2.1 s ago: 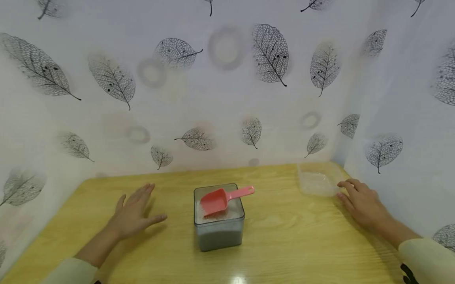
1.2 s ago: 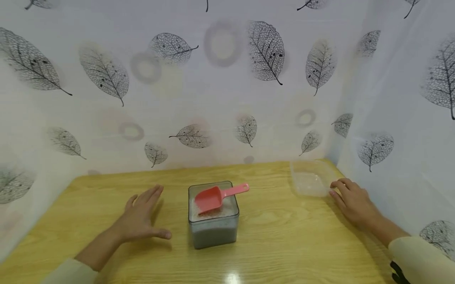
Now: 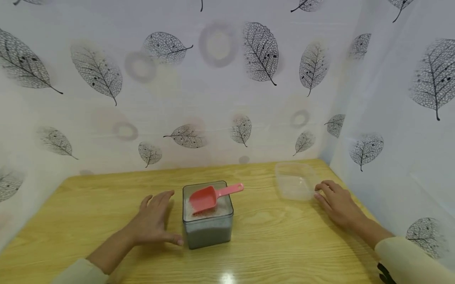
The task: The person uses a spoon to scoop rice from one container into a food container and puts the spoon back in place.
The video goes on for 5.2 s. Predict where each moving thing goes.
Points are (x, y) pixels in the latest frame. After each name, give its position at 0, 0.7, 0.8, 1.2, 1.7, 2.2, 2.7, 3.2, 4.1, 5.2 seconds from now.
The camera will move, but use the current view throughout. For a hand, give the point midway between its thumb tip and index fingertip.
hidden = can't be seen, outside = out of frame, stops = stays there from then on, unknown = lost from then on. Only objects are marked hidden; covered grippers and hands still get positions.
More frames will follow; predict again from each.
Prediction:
clear plastic food container: (296, 181) (287, 182) (287, 182) (281, 184) (275, 185) (268, 187) (264, 190) (260, 197) (256, 209) (255, 209)
left hand: (179, 215) (187, 218) (187, 219) (193, 218) (201, 217) (200, 217) (200, 217) (199, 217) (199, 217) (196, 226)
right hand: (316, 193) (307, 194) (306, 194) (301, 195) (295, 196) (288, 199) (284, 203) (280, 209) (276, 225) (278, 215)

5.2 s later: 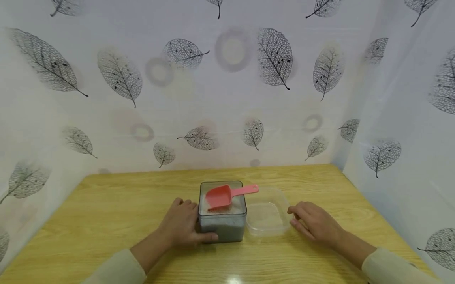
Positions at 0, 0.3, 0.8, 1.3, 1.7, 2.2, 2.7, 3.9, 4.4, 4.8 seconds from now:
clear plastic food container: (267, 211) (265, 213) (269, 219) (266, 212) (265, 212) (269, 214) (270, 216) (273, 222) stops
left hand: (208, 226) (213, 223) (212, 220) (212, 221) (212, 216) stops
right hand: (290, 218) (289, 217) (289, 216) (289, 216) (288, 215) (287, 215) (287, 212) (291, 211) (289, 208) (287, 200)

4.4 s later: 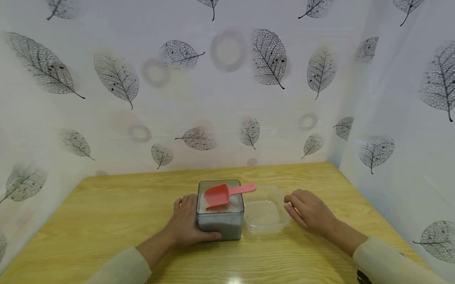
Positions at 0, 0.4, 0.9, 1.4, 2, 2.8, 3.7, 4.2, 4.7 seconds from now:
pink plastic scoop: (224, 194) (224, 194) (224, 194) (224, 194) (225, 194) (224, 195) (233, 189) (236, 187) (231, 201)
right hand: (285, 205) (283, 197) (277, 190) (267, 189) (249, 188) (238, 191) (246, 187) (241, 178) (236, 198)

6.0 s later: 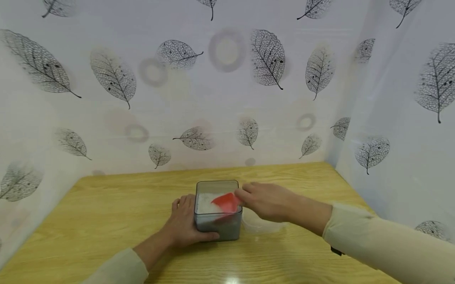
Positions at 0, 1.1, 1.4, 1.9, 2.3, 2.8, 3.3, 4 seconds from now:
pink plastic scoop: (232, 201) (232, 193) (238, 186) (254, 177) (265, 178) (268, 190) (269, 193) (266, 217)
right hand: (239, 202) (245, 194) (251, 187) (268, 178) (277, 179) (278, 191) (279, 192) (273, 212)

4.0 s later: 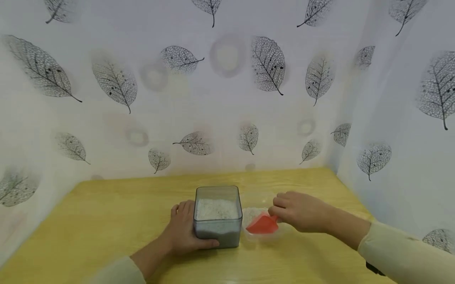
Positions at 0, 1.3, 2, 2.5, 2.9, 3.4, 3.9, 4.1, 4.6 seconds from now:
pink plastic scoop: (267, 222) (266, 222) (243, 184) (228, 198) (223, 202) (219, 208) (220, 207) (221, 205) (226, 198)
right hand: (273, 218) (274, 216) (254, 177) (237, 189) (231, 194) (227, 204) (228, 207) (229, 205) (237, 196)

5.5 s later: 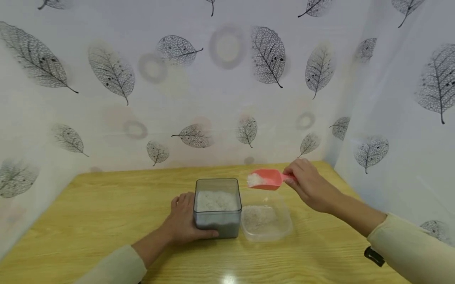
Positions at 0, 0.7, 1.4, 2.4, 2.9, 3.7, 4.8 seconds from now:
pink plastic scoop: (272, 179) (287, 197) (295, 192) (266, 201) (257, 203) (259, 216) (267, 212)
right hand: (284, 179) (299, 195) (305, 190) (273, 199) (264, 200) (267, 210) (274, 205)

